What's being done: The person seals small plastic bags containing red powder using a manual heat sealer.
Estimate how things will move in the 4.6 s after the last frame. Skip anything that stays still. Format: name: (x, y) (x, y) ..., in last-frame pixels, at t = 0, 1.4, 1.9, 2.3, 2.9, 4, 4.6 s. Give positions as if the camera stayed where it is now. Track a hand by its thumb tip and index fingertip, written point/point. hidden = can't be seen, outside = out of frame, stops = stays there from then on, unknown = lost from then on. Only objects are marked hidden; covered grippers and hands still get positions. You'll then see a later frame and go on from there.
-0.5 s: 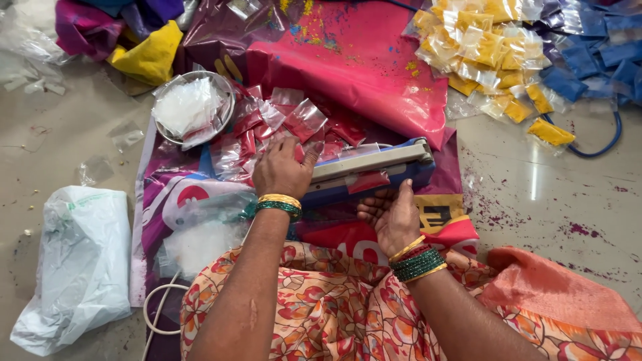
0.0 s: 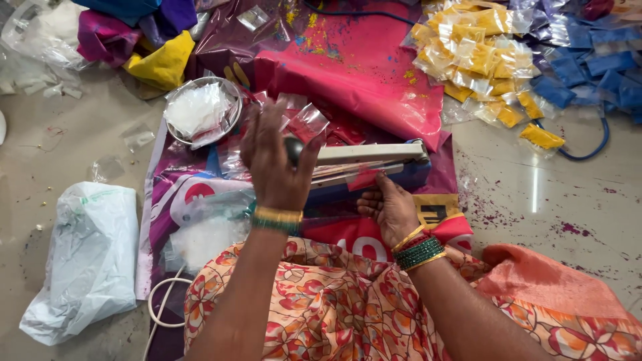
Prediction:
small clear bag of red powder: (363, 178) (334, 223) (342, 229) (333, 224) (338, 219) stops
grey heat sealer lever with black knob: (359, 153) (342, 165) stops
left hand: (319, 145)/(281, 107) (326, 230)/(327, 226) (336, 234)/(336, 234) (321, 227)/(321, 226) (341, 240)/(337, 227) (336, 229)/(338, 224) (341, 231)/(338, 228)
right hand: (384, 172)/(374, 180) (352, 233)/(350, 223) (355, 231)/(355, 226) (352, 232)/(352, 225) (353, 236)/(350, 228) (354, 225)/(354, 220) (351, 225)/(347, 221)

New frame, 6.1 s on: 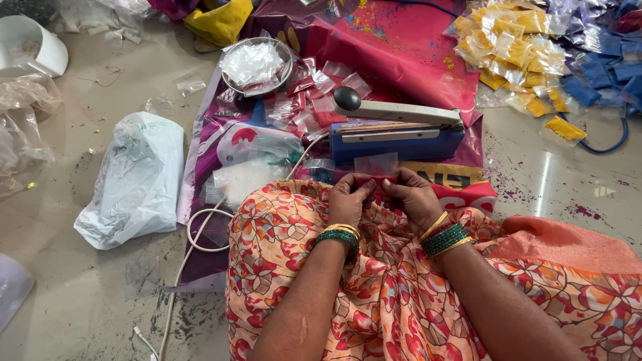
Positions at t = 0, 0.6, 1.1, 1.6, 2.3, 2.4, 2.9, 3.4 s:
small clear bag of red powder: (376, 168) (376, 171) (370, 168) (383, 181) (386, 176) (404, 174) (383, 196) (379, 191)
left hand: (372, 181)/(372, 177) (373, 181)/(372, 179) (369, 180)/(369, 176) (388, 199)/(385, 188) (359, 172)/(367, 177) (346, 165)/(372, 174) (328, 170)/(377, 175) (368, 179)/(375, 181)
right hand: (387, 181)/(384, 175) (388, 179)/(386, 176) (383, 183)/(381, 177) (401, 168)/(399, 169) (408, 177)/(402, 172) (410, 178)/(402, 170) (399, 194)/(399, 185) (397, 190)/(394, 187)

